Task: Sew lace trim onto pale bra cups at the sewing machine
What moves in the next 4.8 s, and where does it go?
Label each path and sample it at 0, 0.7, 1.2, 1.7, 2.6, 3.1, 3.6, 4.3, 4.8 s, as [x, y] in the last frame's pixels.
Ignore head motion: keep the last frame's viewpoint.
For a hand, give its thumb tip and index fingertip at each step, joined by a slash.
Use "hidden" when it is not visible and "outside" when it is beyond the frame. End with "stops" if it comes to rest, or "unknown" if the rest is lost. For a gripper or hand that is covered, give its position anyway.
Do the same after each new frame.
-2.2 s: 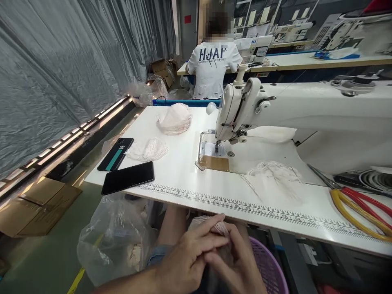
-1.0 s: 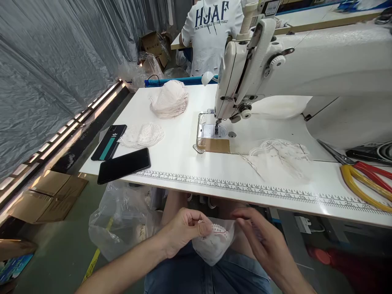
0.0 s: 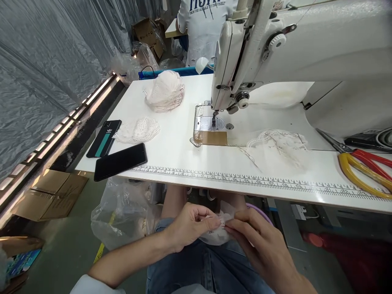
pale mesh bra cup with lace trim: [217, 229] [217, 229] [216, 227] [220, 224] [226, 226] [228, 238] [242, 251] [238, 231] [239, 223]
left hand: [226, 219]/[223, 228] [228, 217]/[222, 229] [226, 215]/[225, 225] [225, 221]/[224, 227] [230, 218]/[228, 228] [232, 227]/[232, 237] [243, 224]/[236, 230] [239, 222]/[234, 234] [249, 214]/[236, 221]
right hand: [234, 228]/[228, 228] [230, 229]/[223, 224] [231, 230]/[227, 221] [230, 238]/[235, 250] [242, 233]/[230, 227] [238, 240]/[240, 253] [295, 271]/[301, 290] [259, 248]/[257, 267] [280, 241]/[273, 241]

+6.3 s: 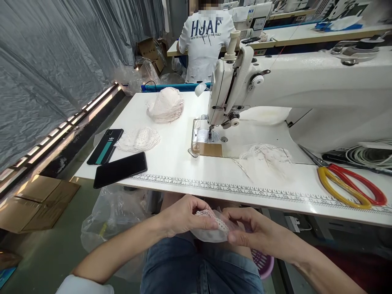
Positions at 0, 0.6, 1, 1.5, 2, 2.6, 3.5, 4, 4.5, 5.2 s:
pale mesh bra cup with lace trim: [212, 227] [211, 222] [197, 184] [201, 164] [199, 158] [205, 146] [205, 136] [203, 133] [199, 131] [198, 130]
left hand: [224, 227]/[215, 226] [222, 223]/[212, 221] [221, 167]/[214, 165] [213, 152]/[211, 150] [206, 142]/[204, 140] [212, 151]/[212, 143] [202, 140]/[204, 139] unknown
right hand: [224, 235]/[228, 238] [221, 225]/[237, 231] [215, 171]/[230, 184] [227, 150]/[215, 153] [225, 151]/[213, 155] [225, 148]/[212, 150] [225, 143]/[213, 139] [225, 144]/[213, 142] [225, 143]/[214, 144] [222, 146]/[214, 141]

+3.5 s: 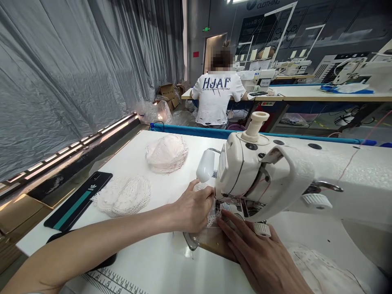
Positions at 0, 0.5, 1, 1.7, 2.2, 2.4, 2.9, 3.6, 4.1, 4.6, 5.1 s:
pale mesh bra cup with lace trim: [207, 211] [205, 204] [199, 200] [197, 198] [201, 230] [204, 253] hidden hidden hidden hidden outside
right hand: [237, 236]/[219, 219] [237, 238]/[219, 224] [238, 240]/[220, 231] [232, 241]/[220, 224] [242, 243]/[226, 235] [237, 286]/[224, 250] unknown

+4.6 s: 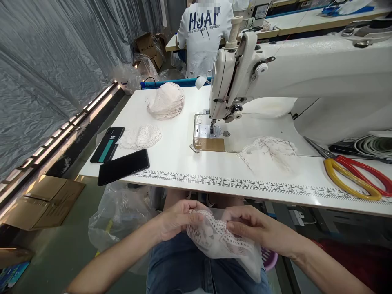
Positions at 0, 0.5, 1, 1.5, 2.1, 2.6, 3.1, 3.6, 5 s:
pale mesh bra cup with lace trim: [222, 237] [213, 215] [213, 229] [220, 225] [217, 235] [225, 243] [224, 231] [221, 224] [215, 226]
left hand: [205, 215]/[209, 214] [197, 206]/[207, 196] [208, 219]/[220, 216] [220, 232]/[227, 222] [233, 241]/[229, 237] [231, 234]/[227, 232] [230, 242]/[220, 246] [227, 227]/[219, 233] [216, 214]/[220, 211]
right hand: [227, 228]/[230, 238] [236, 214]/[223, 204] [228, 210]/[217, 200] [224, 208]/[226, 213] [237, 244]/[228, 241] [228, 221]/[229, 231] [244, 245]/[243, 260] [304, 262]/[279, 250] [227, 228]/[220, 213]

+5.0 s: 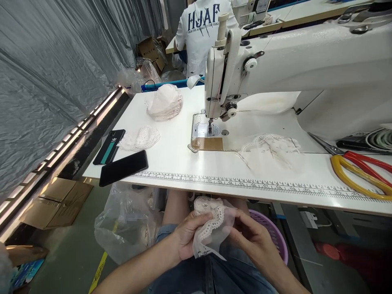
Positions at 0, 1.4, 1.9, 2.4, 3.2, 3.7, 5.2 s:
pale mesh bra cup with lace trim: [212, 226] [211, 224] [215, 231] [221, 194] [209, 146] [207, 138] [209, 126]
left hand: [213, 214]/[218, 211] [210, 210]/[212, 211] [220, 224]/[218, 226] [216, 209]/[196, 203] [204, 142]/[206, 144] [206, 139]/[206, 127] [205, 136]/[210, 138]
right hand: [224, 228]/[217, 213] [243, 230]/[251, 248] unknown

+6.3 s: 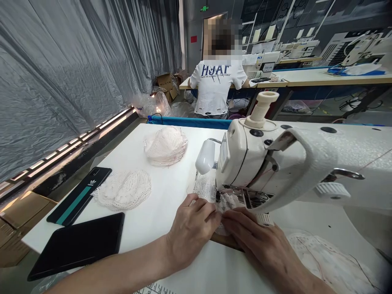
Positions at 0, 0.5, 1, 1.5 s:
left hand: [212, 210]/[219, 216] [216, 207]/[219, 208] [209, 209]/[215, 215] [205, 211]/[210, 220]
right hand: [240, 223]/[224, 222] [233, 220]/[221, 211] [242, 220]/[239, 225] [248, 221]/[250, 233]

